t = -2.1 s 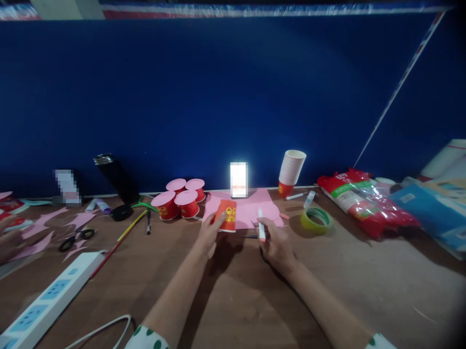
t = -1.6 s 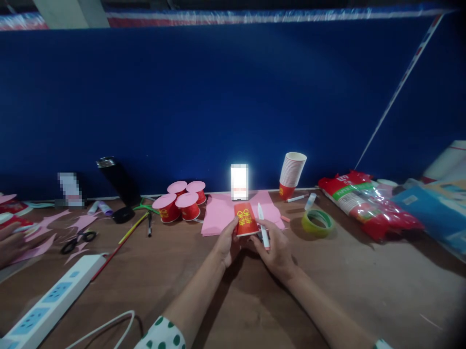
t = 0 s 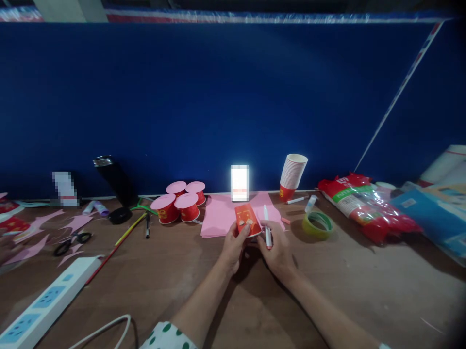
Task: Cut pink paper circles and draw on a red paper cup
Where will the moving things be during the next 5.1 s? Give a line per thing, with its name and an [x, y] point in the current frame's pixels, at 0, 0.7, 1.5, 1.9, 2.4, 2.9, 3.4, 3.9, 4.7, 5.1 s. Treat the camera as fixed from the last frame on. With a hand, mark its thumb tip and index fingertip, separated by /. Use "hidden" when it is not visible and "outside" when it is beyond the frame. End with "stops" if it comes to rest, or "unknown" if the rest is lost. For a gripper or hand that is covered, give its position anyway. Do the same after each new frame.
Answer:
white marker with pink end: [267, 229] [267, 231] [273, 248] [274, 247] [272, 245] [272, 244] [270, 246] [271, 246] [271, 248] [275, 243]
left hand: [250, 225]/[249, 219] [241, 224]/[251, 221] [236, 220]/[243, 220] stops
right hand: [262, 235]/[261, 224] [265, 238]/[259, 225] [267, 247]/[262, 242] [264, 245]/[261, 244] [263, 244]/[256, 241] [263, 244]/[257, 240] [262, 245]/[256, 241] [261, 244]/[255, 242] [261, 245]/[256, 250] [266, 242]/[259, 239]

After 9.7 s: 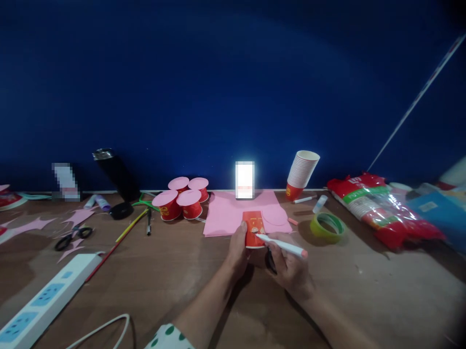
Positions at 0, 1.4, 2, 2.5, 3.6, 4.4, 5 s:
white marker with pink end: [282, 245] [288, 238] [285, 244] [285, 242] [288, 238] [298, 244] [288, 255]
right hand: [273, 243]/[264, 240] [280, 237]/[272, 237] [276, 241]/[266, 241] [277, 240]/[267, 239] [279, 236]/[273, 240] [286, 241]/[279, 243] [277, 253]/[270, 254]

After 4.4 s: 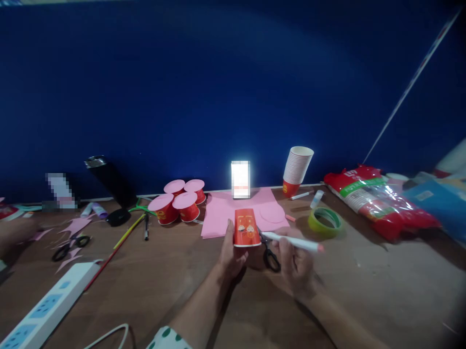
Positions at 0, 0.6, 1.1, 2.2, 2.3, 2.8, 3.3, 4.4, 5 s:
white marker with pink end: [293, 241] [284, 252] [278, 252] [279, 247] [281, 246] [283, 242] [283, 242] [276, 256] [276, 254]
left hand: [233, 220]/[250, 223] [239, 222]/[249, 224] [241, 223]/[255, 231] [240, 221]/[253, 228] [240, 221]/[253, 227] [238, 220]/[249, 225] stops
right hand: [281, 239]/[275, 241] [273, 251]/[266, 253] [268, 250]/[263, 255] [270, 246]/[264, 251] [270, 245]/[265, 250] [273, 241]/[268, 248] [274, 240]/[268, 248] [266, 254]/[259, 244] [265, 251]/[258, 246]

